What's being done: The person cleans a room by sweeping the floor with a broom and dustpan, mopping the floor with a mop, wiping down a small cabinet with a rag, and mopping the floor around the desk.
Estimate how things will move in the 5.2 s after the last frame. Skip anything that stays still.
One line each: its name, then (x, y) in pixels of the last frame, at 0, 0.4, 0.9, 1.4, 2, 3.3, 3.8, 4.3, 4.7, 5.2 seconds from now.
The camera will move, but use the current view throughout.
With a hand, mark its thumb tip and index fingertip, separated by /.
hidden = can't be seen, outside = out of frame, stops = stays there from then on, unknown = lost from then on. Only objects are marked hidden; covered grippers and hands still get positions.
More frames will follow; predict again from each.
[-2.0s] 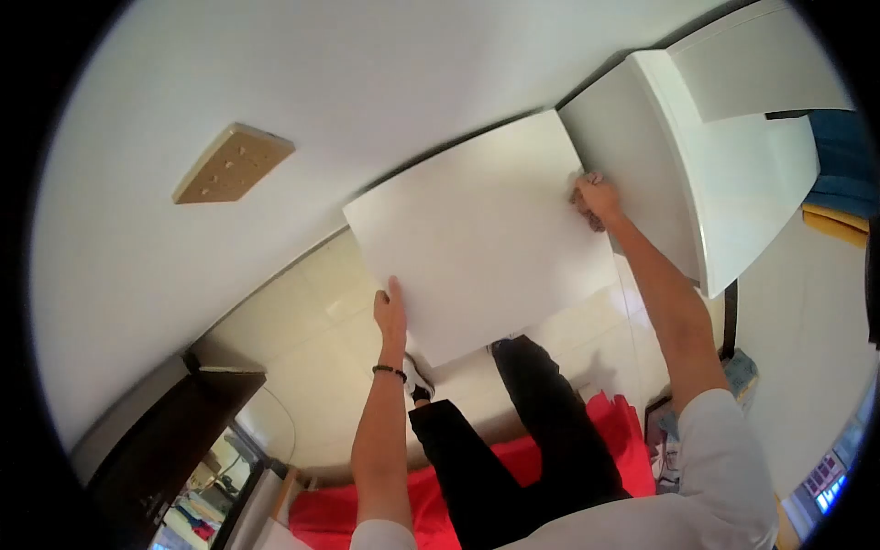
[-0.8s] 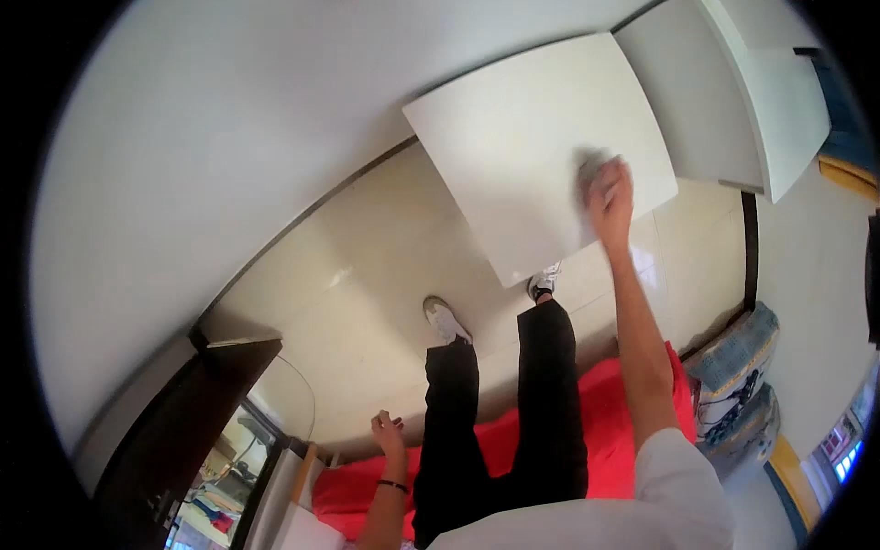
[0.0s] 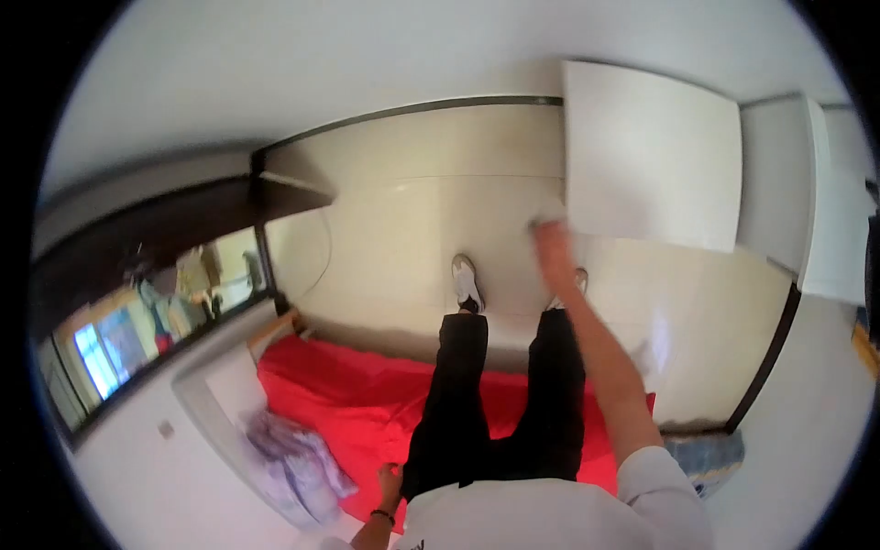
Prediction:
brownish-pink rag: (540, 227) (404, 390) (353, 370) (232, 290) (173, 307) (152, 262) (136, 278) (138, 299) (137, 289) (133, 273)
left hand: (401, 465)/(393, 462) (407, 480)/(407, 479) (305, 405)/(310, 405) (210, 329)/(214, 330) (192, 303)/(198, 303) (190, 314)/(192, 313) (141, 277)/(143, 276) (141, 300)/(143, 297) (142, 290)/(142, 286) (137, 283)/(139, 280)
right hand: (543, 258)/(540, 247) (417, 380)/(414, 371) (354, 356)/(359, 355) (243, 297)/(244, 282) (174, 300)/(178, 303) (152, 256)/(154, 259) (137, 270)/(140, 275) (138, 287)/(142, 286) (137, 292)/(140, 288) (134, 271)/(136, 271)

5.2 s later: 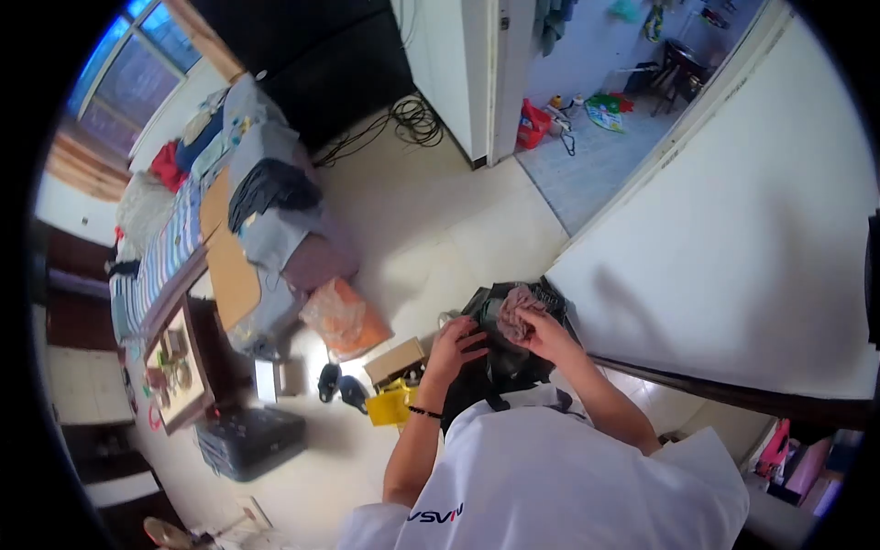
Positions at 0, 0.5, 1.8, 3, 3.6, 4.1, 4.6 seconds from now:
brownish-pink rag: (517, 313) (495, 180) (708, 66) hidden hidden hidden hidden
left hand: (461, 324)/(470, 320) (375, 329)/(380, 332) (452, 97)/(446, 104) (514, 153)/(511, 156) (522, 256)/(520, 254) (625, 417)/(623, 412) (675, 406)/(673, 403)
right hand: (521, 310)/(513, 308) (504, 180)/(499, 184) (667, 62)/(666, 65) (386, 304)/(385, 301) (423, 435)/(422, 430) (485, 495)/(483, 493) (653, 528)/(651, 526)

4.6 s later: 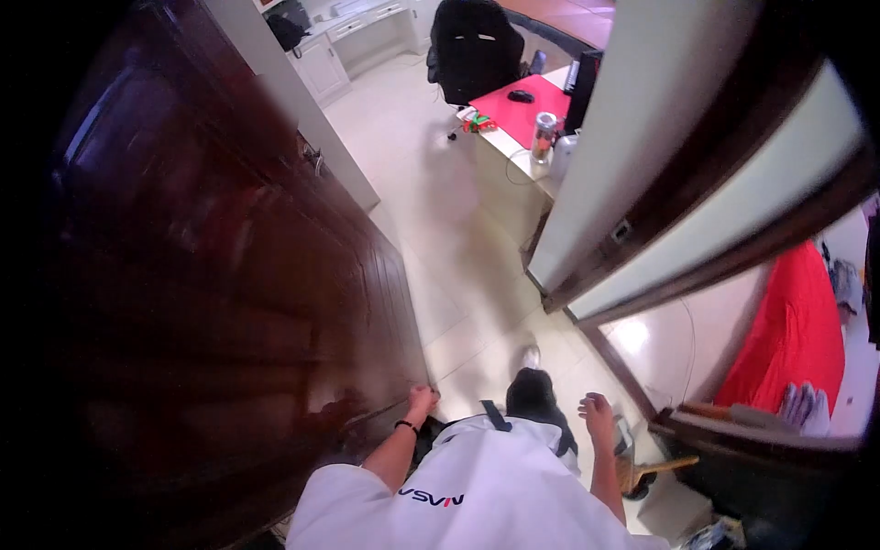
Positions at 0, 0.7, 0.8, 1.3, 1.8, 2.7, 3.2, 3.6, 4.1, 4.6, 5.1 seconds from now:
black office chair: (476, 52) (476, 52) (476, 52) (476, 52) (469, 50) (453, 66) (459, 69) (461, 71) (466, 65) (431, 73) (409, 87)
blue flat mop: hidden hidden hidden hidden (418, 4) (418, 4) (487, 5) outside outside outside outside
left hand: (430, 387)/(428, 386) (348, 290)/(352, 295) (342, 292)/(347, 297) (327, 278)/(332, 284) (338, 134)/(340, 135) (488, 24)/(487, 41) (517, 46)/(525, 44) outside outside outside outside
right hand: (587, 399)/(586, 394) (468, 186)/(467, 190) (456, 170)/(456, 175) (439, 56)/(441, 56) (464, 3)/outside (420, 2)/outside outside outside outside (379, 2)/outside outside

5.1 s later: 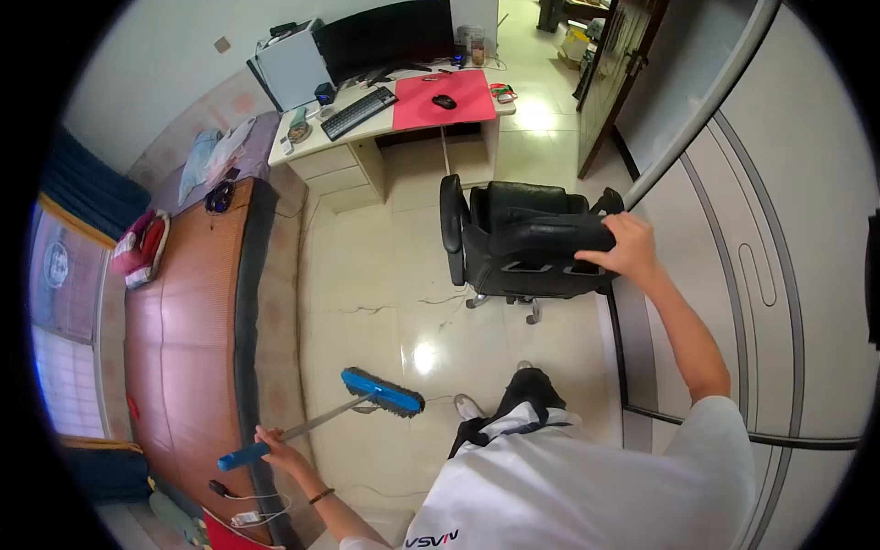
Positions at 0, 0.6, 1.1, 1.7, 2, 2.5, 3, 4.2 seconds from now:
black office chair: (529, 241) (559, 248) stops
blue flat mop: (323, 417) (369, 379) (436, 383) (427, 434) (518, 388) (399, 329) (371, 270) (415, 237)
left hand: (256, 429)/(272, 439) (419, 353)/(408, 344) (457, 374)/(463, 375) (449, 425)/(448, 431) (551, 386)/(547, 393) (420, 332)/(417, 336) (386, 279)/(382, 282) (422, 258)/(417, 261)
right hand: (587, 257)/(610, 230) (469, 376)/(448, 312) (567, 391)/(563, 378) (543, 423)/(542, 417) (665, 406)/(654, 392) (481, 389)/(488, 379) (394, 342)/(401, 347) (400, 314)/(410, 320)

